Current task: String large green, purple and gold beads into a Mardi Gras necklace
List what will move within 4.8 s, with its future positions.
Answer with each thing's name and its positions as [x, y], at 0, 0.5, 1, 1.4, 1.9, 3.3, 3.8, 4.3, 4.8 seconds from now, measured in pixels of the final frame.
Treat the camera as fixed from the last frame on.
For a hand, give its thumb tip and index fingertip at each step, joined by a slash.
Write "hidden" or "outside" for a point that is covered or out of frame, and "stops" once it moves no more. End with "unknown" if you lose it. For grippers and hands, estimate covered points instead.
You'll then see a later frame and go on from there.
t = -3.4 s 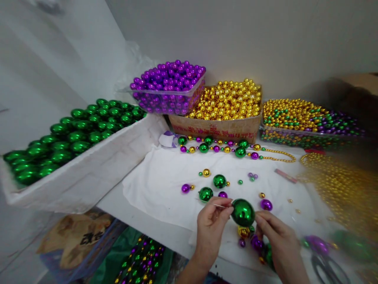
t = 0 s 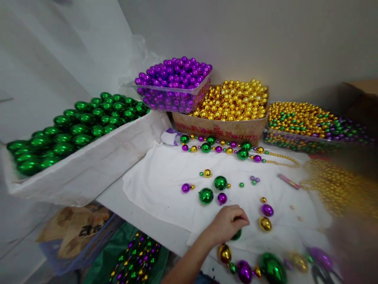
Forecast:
long beading needle: hidden hidden hidden [298, 209] [282, 225] hidden [228, 205] [228, 206] [254, 214]
small gold bead: [263, 200] [263, 200] [263, 200] [266, 199] [241, 197] [242, 206] [265, 226] [279, 236] [272, 239]
left hand: [249, 225]/[250, 227] [251, 220]/[252, 224] [255, 219]/[257, 220] [266, 200]/[271, 202] [240, 195]/[244, 196] [242, 207]/[240, 200] [260, 223]/[262, 226] [254, 218]/[258, 223] [268, 234]/[272, 228]

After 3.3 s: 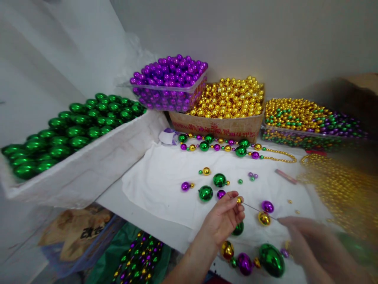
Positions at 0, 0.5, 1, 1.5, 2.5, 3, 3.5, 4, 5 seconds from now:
long beading needle: hidden [226, 201] [226, 202] [250, 208] [268, 215] [264, 221] [259, 230] [247, 225] [239, 218]
small gold bead: [239, 200] [261, 219] [274, 227] [267, 230] [253, 236] stops
medium purple bead: [185, 186] [185, 186] [185, 186] [185, 186] [186, 186] [223, 200] [227, 203] [228, 205] [230, 208]
left hand: [239, 201]/[237, 195] [256, 216]/[258, 219] [251, 211]/[255, 216] [264, 226]/[268, 220] [188, 187]/[189, 181] [229, 208]/[225, 193] [230, 211]/[229, 197] [231, 212]/[230, 199] [233, 213]/[234, 200]

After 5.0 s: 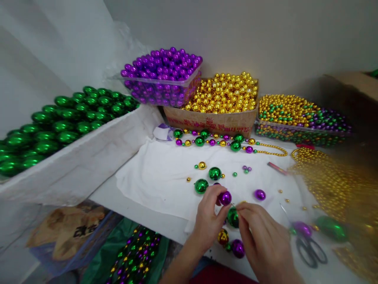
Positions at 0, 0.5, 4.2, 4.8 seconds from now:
long beading needle: [233, 205] [237, 195] [249, 208] [227, 186]
medium purple bead: [225, 198] [250, 203] [256, 220] [256, 220]
small green bead: [196, 166] [196, 166] [226, 194] hidden
left hand: [228, 203]/[229, 191] [241, 195]/[244, 191] [225, 195]/[224, 186] [252, 203]/[251, 204]
right hand: [243, 221]/[236, 218] [260, 209]/[259, 211] [284, 231]/[276, 223] [257, 213]/[253, 207]

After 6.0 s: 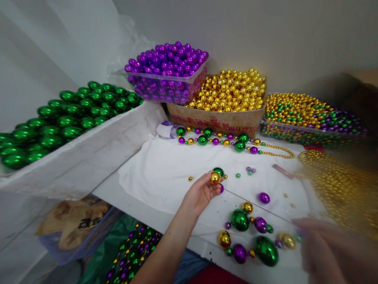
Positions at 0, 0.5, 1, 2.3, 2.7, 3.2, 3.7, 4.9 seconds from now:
long beading needle: hidden hidden [254, 220] [245, 190] [280, 185] [273, 191] [278, 192] [292, 196]
medium gold bead: [215, 177] [224, 196] [227, 199] [281, 225] stops
small purple bead: [249, 169] [249, 169] [249, 169] [249, 169] [250, 166] [248, 170] [244, 176] hidden
left hand: [211, 173]/[216, 175] [220, 192]/[227, 195] [223, 193]/[229, 196] [257, 193]/[266, 197] [250, 171]/[256, 170] [248, 171]/[254, 171] [242, 175]/[246, 173] [314, 203]/[312, 201]

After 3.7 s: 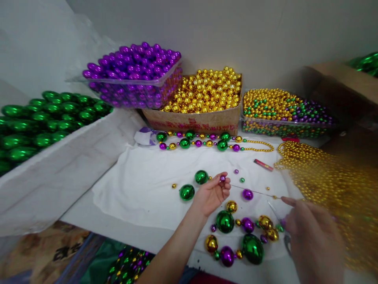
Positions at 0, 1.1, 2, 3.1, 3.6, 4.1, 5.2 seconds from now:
long beading needle: [255, 192] [266, 195] [258, 200] [234, 217] [221, 198] hidden [228, 217]
small purple bead: [223, 179] hidden [224, 188] [208, 195] [237, 224] hidden [239, 229]
left hand: [222, 178]/[226, 175] [289, 196]/[289, 194] [241, 188]/[243, 185] [207, 193]/[209, 191] [242, 226]/[242, 218] [195, 182]/[196, 180] [190, 175]/[205, 179]
right hand: [303, 204]/[299, 207] [287, 192]/[284, 201] [275, 218]/[265, 217] [262, 240]/[255, 234] unknown

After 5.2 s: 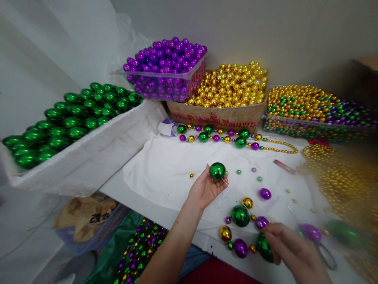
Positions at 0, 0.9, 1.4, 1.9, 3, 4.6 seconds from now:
long beading needle: [246, 208] [244, 205] [245, 207] [245, 207] [248, 190] hidden
small purple bead: [260, 219] [257, 221] [252, 216] [249, 214] hidden hidden
large green bead: [217, 171] [217, 172] [227, 180] [234, 188] [266, 216] [270, 223]
small gold bead: [191, 175] [191, 175] [191, 175] [191, 175] [191, 175] [222, 180]
left hand: [209, 165]/[223, 170] [209, 166]/[220, 172] [220, 173]/[228, 178] [228, 181]/[235, 186] [251, 185]/[253, 191] [221, 179]/[224, 178]
right hand: [267, 233]/[262, 237] [265, 229]/[260, 236] [257, 222]/[254, 226] [252, 221]/[250, 226] [267, 212]/[263, 209] unknown

